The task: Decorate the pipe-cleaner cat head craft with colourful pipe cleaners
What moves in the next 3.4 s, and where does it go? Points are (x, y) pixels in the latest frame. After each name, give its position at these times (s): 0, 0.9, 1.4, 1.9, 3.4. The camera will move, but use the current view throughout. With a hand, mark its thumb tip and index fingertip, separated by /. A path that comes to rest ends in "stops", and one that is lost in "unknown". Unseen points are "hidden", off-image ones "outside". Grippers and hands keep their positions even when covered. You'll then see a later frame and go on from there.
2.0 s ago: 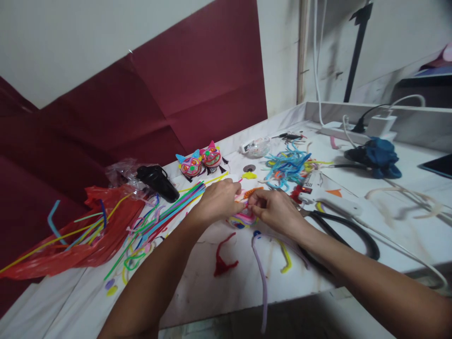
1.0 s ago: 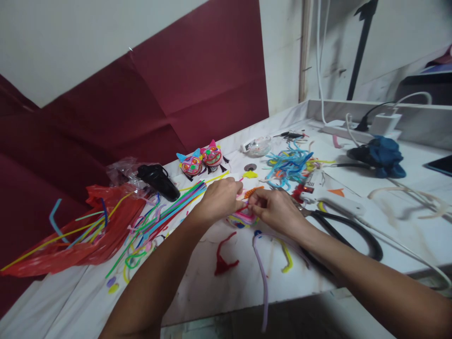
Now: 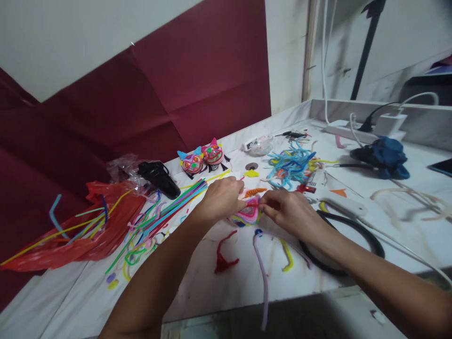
right hand: (265, 206)/(262, 208) (262, 204)/(263, 208) (260, 204)/(261, 207) (259, 202)/(262, 206) (253, 216)/(248, 213)

